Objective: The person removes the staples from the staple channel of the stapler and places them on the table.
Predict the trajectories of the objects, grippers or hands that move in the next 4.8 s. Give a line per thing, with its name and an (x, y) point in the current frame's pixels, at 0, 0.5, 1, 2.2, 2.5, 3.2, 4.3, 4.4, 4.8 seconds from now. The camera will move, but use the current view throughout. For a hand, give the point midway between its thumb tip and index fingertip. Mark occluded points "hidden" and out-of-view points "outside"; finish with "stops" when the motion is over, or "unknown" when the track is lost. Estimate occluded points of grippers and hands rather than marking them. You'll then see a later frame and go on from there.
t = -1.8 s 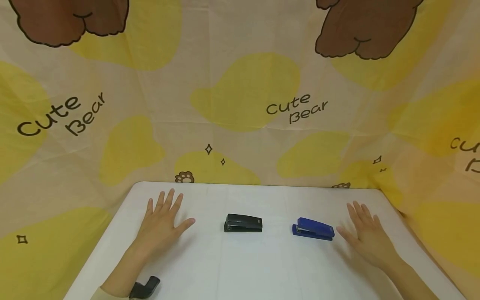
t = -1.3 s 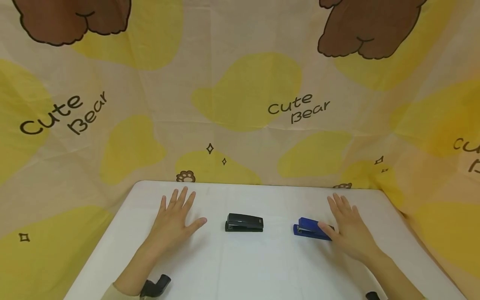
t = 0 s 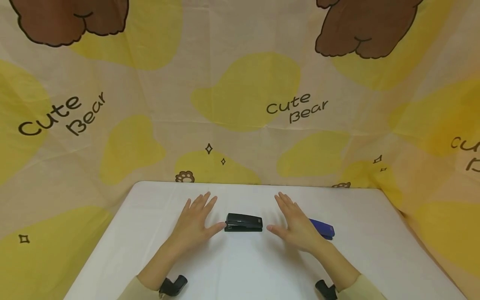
black stapler: (244, 223) (244, 223) (244, 223) (245, 229) (246, 232) (249, 245) (254, 262) stops
left hand: (217, 211) (224, 214) (228, 218) (230, 226) (230, 230) (234, 244) (236, 263) stops
right hand: (269, 212) (261, 215) (256, 221) (257, 231) (258, 236) (264, 250) (270, 267) (270, 267) (265, 262)

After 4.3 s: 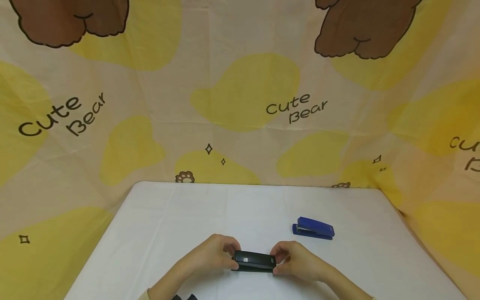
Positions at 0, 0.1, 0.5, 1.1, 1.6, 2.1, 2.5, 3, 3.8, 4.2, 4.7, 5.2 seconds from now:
right hand: (270, 267) (270, 267) (264, 262) (245, 261) (242, 262) (241, 262) (243, 261) (247, 257) (255, 253) (258, 254) (267, 255) (272, 254)

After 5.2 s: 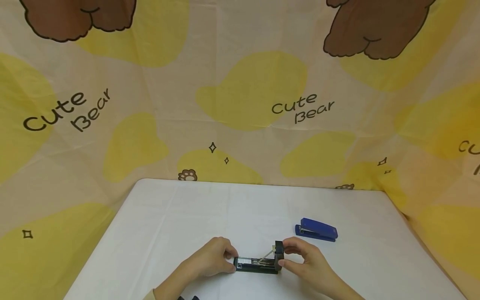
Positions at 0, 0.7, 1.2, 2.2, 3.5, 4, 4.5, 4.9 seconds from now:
black stapler: (261, 264) (263, 265) (271, 266) (274, 265) (274, 265) (269, 266) (257, 265) (251, 266)
right hand: (275, 255) (283, 257) (296, 259) (300, 264) (293, 248) (272, 256) (256, 267) (250, 272)

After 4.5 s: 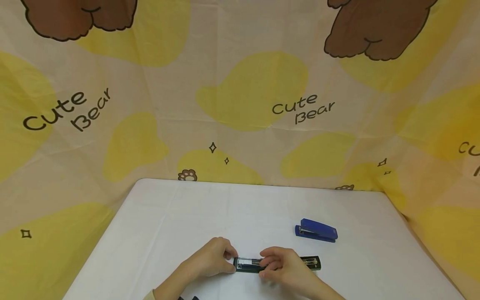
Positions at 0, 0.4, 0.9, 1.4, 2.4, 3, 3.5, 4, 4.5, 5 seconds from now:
black stapler: (257, 266) (251, 266) (249, 266) (247, 266) (243, 265) (242, 265) (247, 265) (265, 264) (274, 265) (275, 264)
strip of silver staples: (245, 261) (245, 261) (245, 261) (244, 261) (243, 259) (243, 259) (248, 254) (265, 250) (287, 247) (311, 245)
right hand: (256, 268) (250, 273) (248, 275) (246, 271) (242, 263) (241, 263) (247, 259) (267, 254) (289, 250) (314, 247)

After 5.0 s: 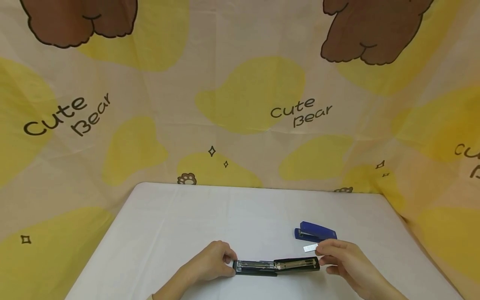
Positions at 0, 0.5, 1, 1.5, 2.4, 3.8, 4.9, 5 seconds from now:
black stapler: (275, 268) (275, 267) (276, 267) (275, 267) (276, 267) (276, 267) (260, 251) (258, 250)
strip of silver staples: (311, 247) (337, 245) (351, 252) (353, 260) (357, 264) hidden (356, 264) (356, 264)
left hand: (232, 270) (232, 270) (232, 269) (232, 270) (232, 270) (232, 270) (219, 254) (217, 252)
right hand: (313, 250) (340, 247) (356, 257) (359, 266) (362, 269) (314, 266) (295, 249) (292, 247)

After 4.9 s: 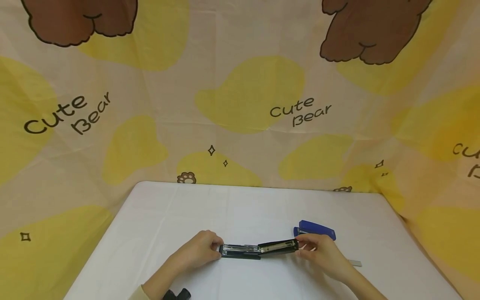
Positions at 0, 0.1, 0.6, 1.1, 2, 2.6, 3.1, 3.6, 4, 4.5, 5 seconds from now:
black stapler: (259, 250) (257, 248) (250, 240) (243, 231) (237, 220) (235, 217) stops
left hand: (219, 253) (217, 251) (210, 242) (206, 234) (203, 222) (202, 218) (200, 216) (216, 215) (232, 218) (246, 218) (265, 220)
right hand: (293, 248) (291, 245) (282, 236) (274, 227) (267, 218) (266, 215) (269, 216) (282, 221) (296, 227) (313, 231) (324, 231)

